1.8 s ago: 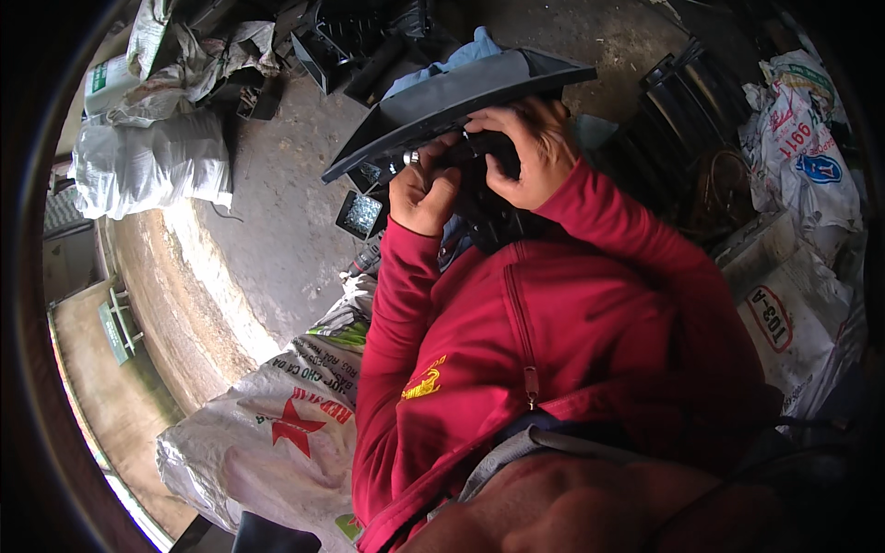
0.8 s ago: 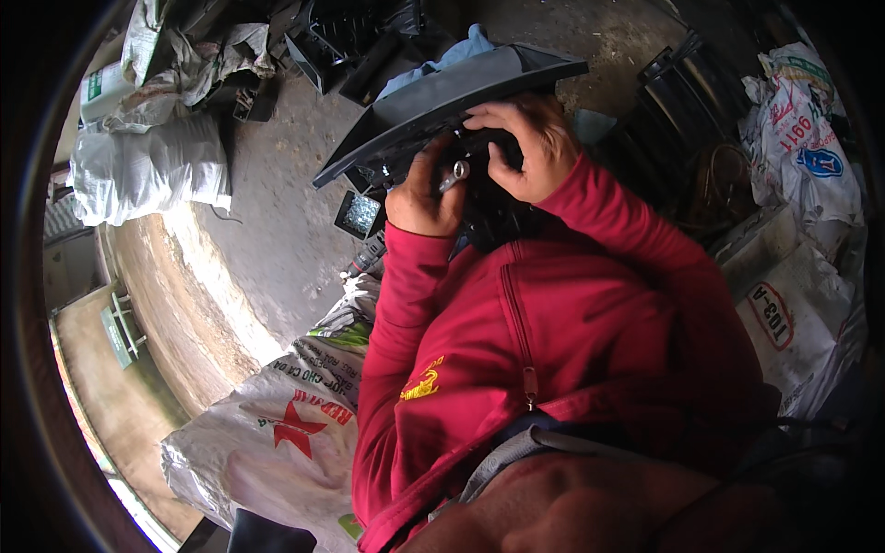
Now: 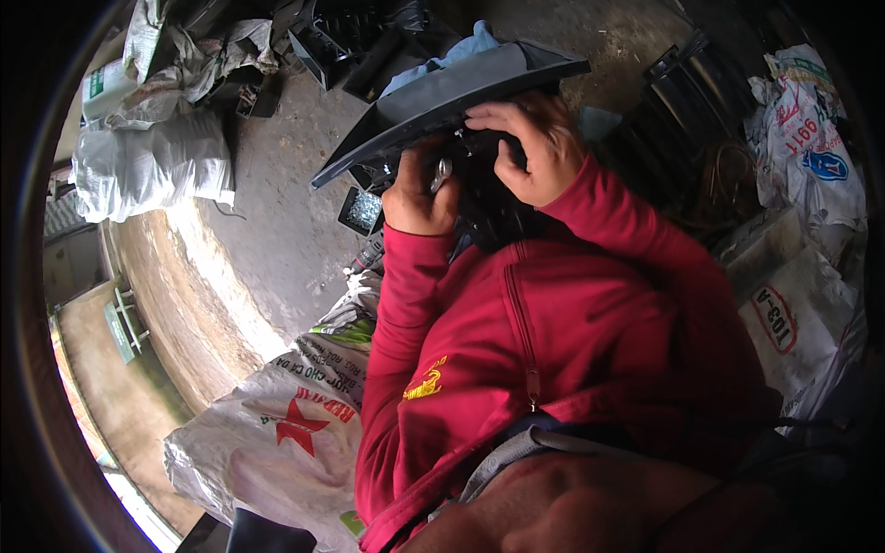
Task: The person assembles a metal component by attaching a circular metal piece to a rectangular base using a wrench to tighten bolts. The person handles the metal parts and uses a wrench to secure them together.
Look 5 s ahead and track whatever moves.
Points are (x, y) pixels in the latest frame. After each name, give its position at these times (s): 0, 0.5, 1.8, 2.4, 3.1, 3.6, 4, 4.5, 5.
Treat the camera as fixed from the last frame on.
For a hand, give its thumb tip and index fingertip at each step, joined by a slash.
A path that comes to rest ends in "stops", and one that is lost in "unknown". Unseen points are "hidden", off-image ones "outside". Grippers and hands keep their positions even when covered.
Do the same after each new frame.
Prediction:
silver wrench: (440, 176) (446, 175) (462, 180) (450, 175) (378, 213) (416, 188) (370, 188) (431, 181) (376, 193)
left hand: (452, 170)/(440, 139) (451, 173)/(439, 139) (453, 176)/(434, 144) (444, 173)/(436, 142) (412, 167)/(408, 164) (447, 136)/(437, 127) (391, 145)/(410, 150) (452, 137)/(439, 129) (408, 144)/(410, 148)
right hand: (499, 148)/(471, 115) (499, 147)/(474, 119) (502, 154)/(470, 126) (478, 157)/(463, 121) (472, 159)/(474, 125) (468, 162)/(473, 133) stops

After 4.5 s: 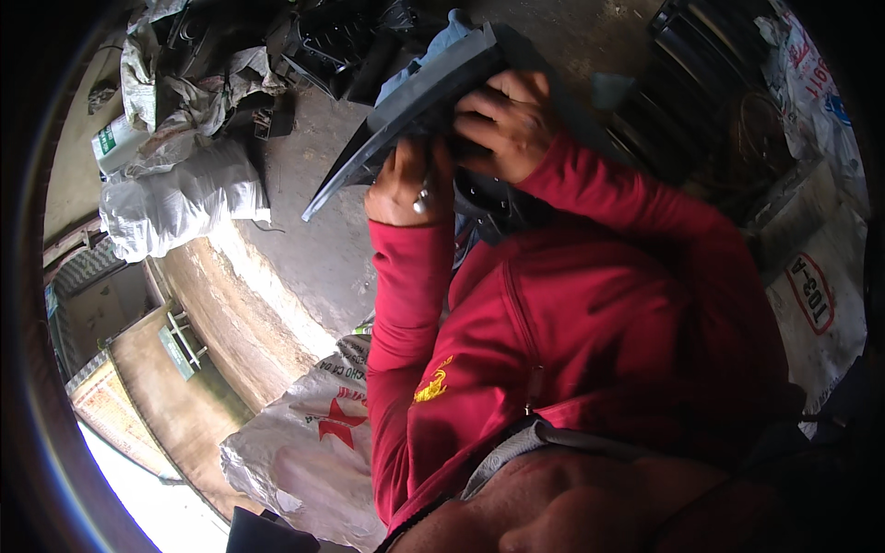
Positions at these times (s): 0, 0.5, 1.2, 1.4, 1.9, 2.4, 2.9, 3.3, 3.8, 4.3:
silver wrench: (423, 185) (373, 205) (413, 177) (386, 188) (387, 197) (374, 205) (350, 213) (403, 162) (403, 170) (411, 164)
left hand: (436, 138)/(421, 133) (393, 154)/(399, 156) (428, 138)/(416, 111) (422, 138)/(411, 127) (413, 150)/(406, 147) (395, 156)/(407, 167) (373, 172)/(387, 180) (424, 162)/(427, 141) (435, 177)/(431, 134) (438, 175)/(434, 135)
right hand: (458, 154)/(457, 128) (453, 157)/(452, 130) (457, 160)/(455, 131) (458, 157)/(449, 130) (453, 157)/(451, 130) (454, 156)/(449, 129) (458, 156)/(449, 131) (467, 153)/(447, 129) (477, 146)/(444, 126) (479, 140)/(442, 125)

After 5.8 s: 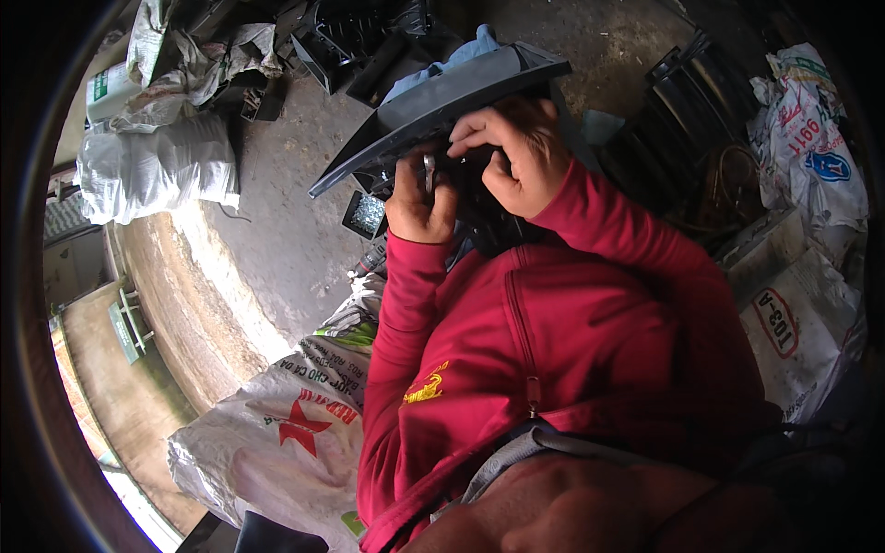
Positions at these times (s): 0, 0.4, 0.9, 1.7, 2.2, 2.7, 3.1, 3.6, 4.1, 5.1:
silver wrench: (429, 174) (415, 181) (444, 170) (448, 175) (369, 202) (377, 198) (384, 185) (461, 177) (389, 190) (435, 189)
left hand: (445, 178)/(433, 147) (428, 177)/(423, 150) (446, 183)/(437, 144) (433, 184)/(432, 148) (388, 187)/(391, 166) (409, 168)/(402, 155) (409, 160)/(412, 153) (461, 153)/(455, 131) (406, 161)/(411, 156) (450, 146)/(447, 128)
right hand: (498, 158)/(464, 131) (491, 151)/(468, 125) (497, 152)/(473, 123) (475, 164)/(468, 122) (468, 166)/(460, 135) (475, 152)/(460, 125) (472, 155)/(457, 123) (471, 151)/(451, 115) (465, 158)/(457, 115) (464, 153)/(452, 114)

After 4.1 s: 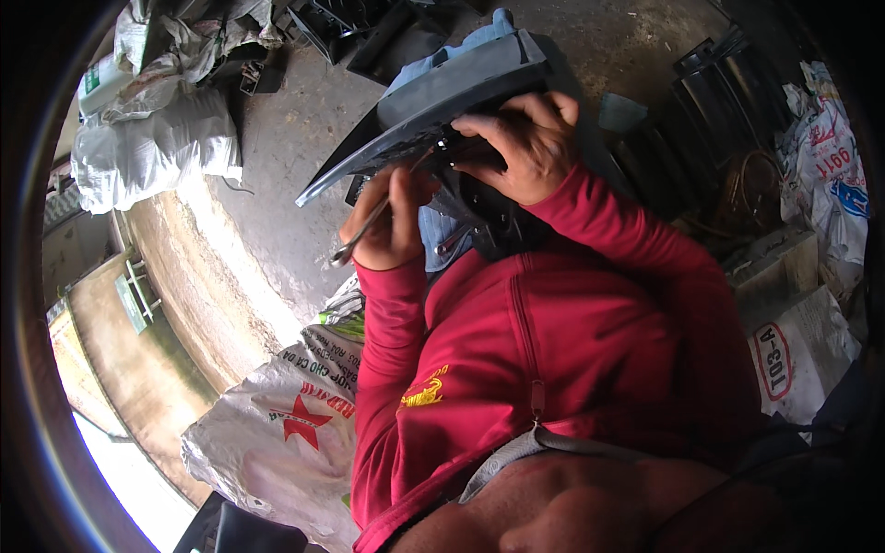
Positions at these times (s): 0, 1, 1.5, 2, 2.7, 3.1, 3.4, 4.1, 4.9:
silver wrench: (382, 206) (431, 209) (381, 197) (379, 176) (396, 204) (382, 179) (373, 205) (375, 199) (373, 192)
left hand: (399, 176)/(406, 166) (448, 159)/(445, 138) (400, 173)/(410, 158) (397, 153)/(414, 145) (428, 166)/(422, 157) (415, 152)/(425, 151) (389, 177)/(399, 162) (399, 171)/(410, 157) (397, 162)/(412, 153)
right hand: (467, 165)/(457, 122) (466, 160)/(452, 122) (471, 165)/(458, 125) (472, 160)/(458, 116) (474, 162)/(481, 120) (506, 140)/(507, 27) (504, 141)/(506, 36) (509, 140)/(512, 40) (514, 141)/(523, 43)

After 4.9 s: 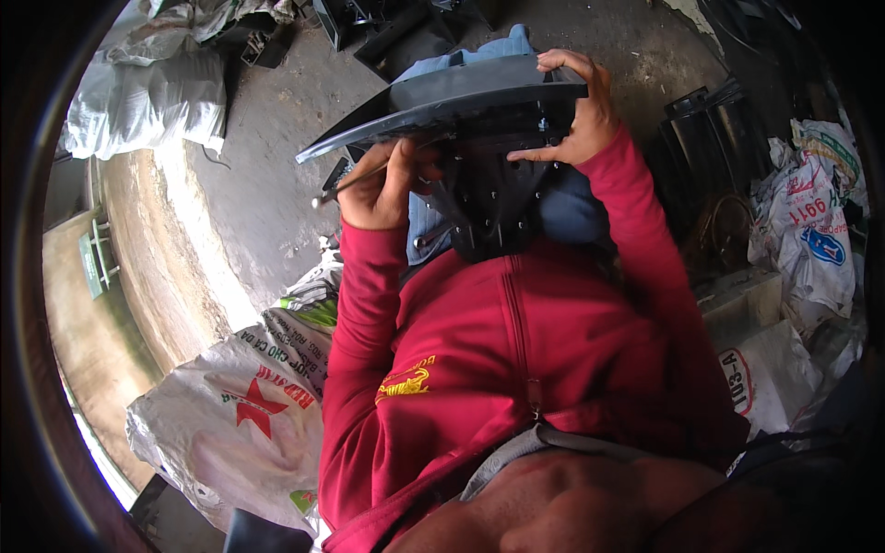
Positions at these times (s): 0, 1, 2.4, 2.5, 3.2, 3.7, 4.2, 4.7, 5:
silver wrench: (373, 171) (372, 183) (461, 189) (467, 193) (362, 181) (394, 198) (444, 177) (380, 168) (343, 205)
left hand: (405, 146)/(418, 141) (408, 159)/(412, 150) (458, 171)/(453, 156) (460, 170)/(455, 156) (378, 158)/(397, 150) (432, 165)/(426, 155) (463, 155)/(456, 144) (385, 146)/(413, 135) (357, 183)/(382, 169)

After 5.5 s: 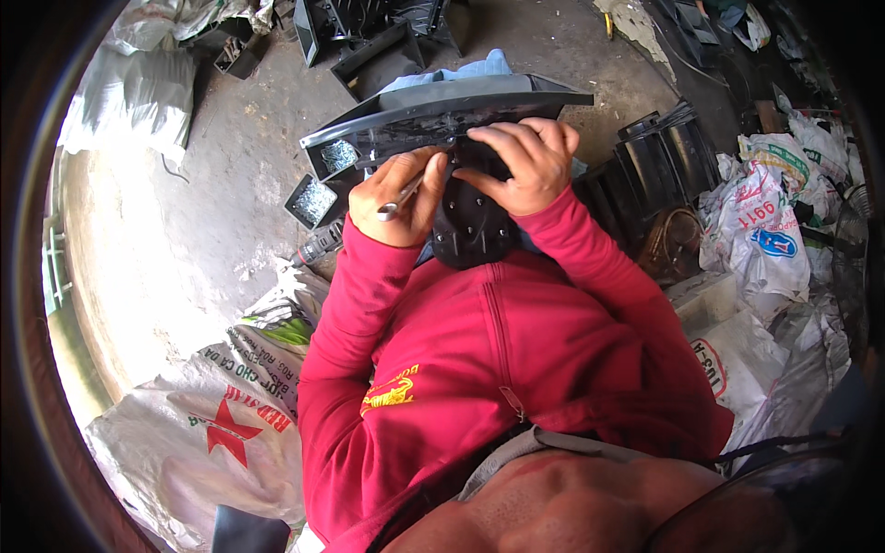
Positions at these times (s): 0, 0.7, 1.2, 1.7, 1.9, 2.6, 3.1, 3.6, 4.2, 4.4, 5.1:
silver wrench: (411, 188) (401, 187) (390, 205) (442, 191) (394, 184) (459, 210) (396, 181) (408, 212) (392, 188) (382, 178) (440, 212)
left hand: (440, 162)/(437, 155) (413, 161)/(431, 157) (422, 165)/(424, 158) (463, 159)/(449, 159) (411, 157)/(427, 160) (464, 170)/(460, 162) (405, 161)/(421, 163) (438, 171)/(437, 161) (409, 164)/(421, 167) (387, 159)/(402, 163) (459, 185)/(464, 158)
right hand: (465, 171)/(481, 130) (458, 173)/(479, 149) (461, 170)/(480, 146) (462, 168)/(484, 142) (461, 176)/(480, 150) (463, 172)/(480, 145) (460, 176)/(479, 151) (463, 171)/(480, 150) (463, 177)/(480, 151) (462, 171)/(484, 150) (461, 176)/(478, 154)

